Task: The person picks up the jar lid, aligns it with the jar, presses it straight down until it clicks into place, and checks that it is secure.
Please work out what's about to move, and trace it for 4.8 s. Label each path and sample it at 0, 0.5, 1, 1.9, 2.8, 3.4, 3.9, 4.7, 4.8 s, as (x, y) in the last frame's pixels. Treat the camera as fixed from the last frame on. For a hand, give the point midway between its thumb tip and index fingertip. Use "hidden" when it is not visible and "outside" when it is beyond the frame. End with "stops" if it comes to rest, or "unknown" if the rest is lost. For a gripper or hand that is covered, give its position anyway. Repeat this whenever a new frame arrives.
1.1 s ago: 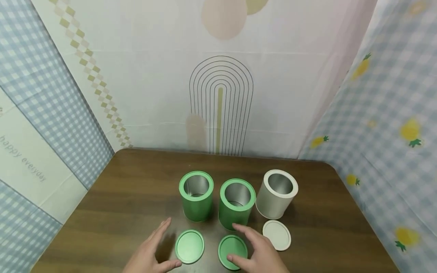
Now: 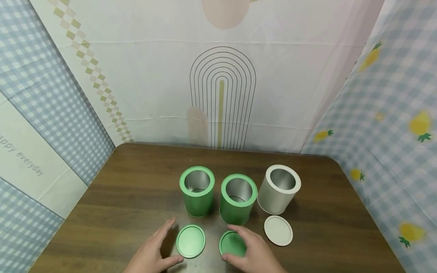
right hand: (226, 240) (220, 244) (213, 246) (206, 255) (204, 256) (204, 255) (204, 251) (205, 241) (204, 240)

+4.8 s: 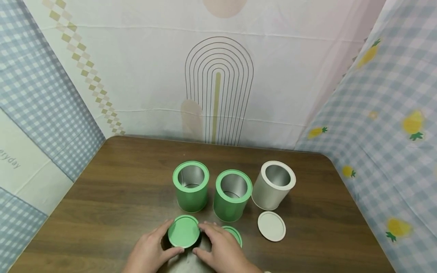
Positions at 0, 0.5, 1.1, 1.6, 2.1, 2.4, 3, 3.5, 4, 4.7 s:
round green jar lid: (184, 231) (184, 230) (183, 230) (181, 228) (181, 226) (183, 226) (183, 224) (184, 221) stops
left hand: (182, 235) (182, 233) (182, 233) (178, 232) (178, 230) (178, 230) (176, 229) (176, 227) stops
right hand: (197, 236) (198, 233) (197, 231) (194, 228) (194, 227) (194, 227) (193, 227) (194, 223) stops

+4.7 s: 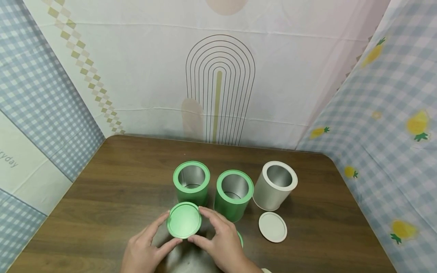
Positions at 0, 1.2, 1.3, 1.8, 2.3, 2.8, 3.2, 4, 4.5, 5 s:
round green jar lid: (184, 220) (184, 217) (184, 217) (185, 217) (185, 217) (184, 215) (185, 214) (186, 212) stops
left hand: (176, 225) (176, 222) (176, 222) (177, 223) (177, 222) (177, 220) (177, 219) (178, 217) stops
right hand: (195, 223) (195, 221) (195, 221) (195, 221) (195, 221) (195, 220) (196, 219) (197, 218) stops

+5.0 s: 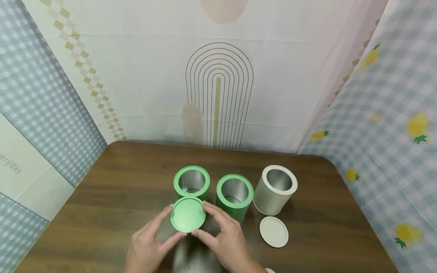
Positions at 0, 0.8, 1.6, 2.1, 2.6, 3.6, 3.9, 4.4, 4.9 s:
round green jar lid: (188, 215) (187, 212) (188, 212) (189, 212) (190, 208) (188, 202) stops
left hand: (180, 219) (179, 217) (179, 216) (180, 216) (182, 213) (180, 207) (180, 207) stops
right hand: (199, 219) (199, 218) (200, 217) (200, 215) (202, 211) (199, 207) (199, 206) stops

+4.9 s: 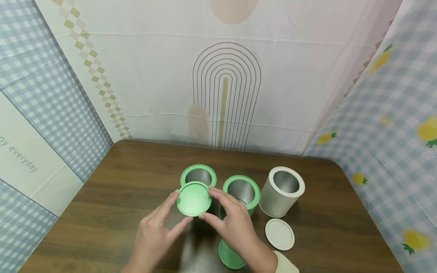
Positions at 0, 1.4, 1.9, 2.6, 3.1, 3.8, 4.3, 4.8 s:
round green jar lid: (194, 199) (194, 193) (195, 190) (196, 188) (197, 186) (197, 183) stops
left hand: (186, 204) (188, 197) (188, 196) (189, 192) (189, 189) (190, 186) stops
right hand: (205, 204) (205, 197) (205, 194) (205, 192) (206, 189) (207, 186) stops

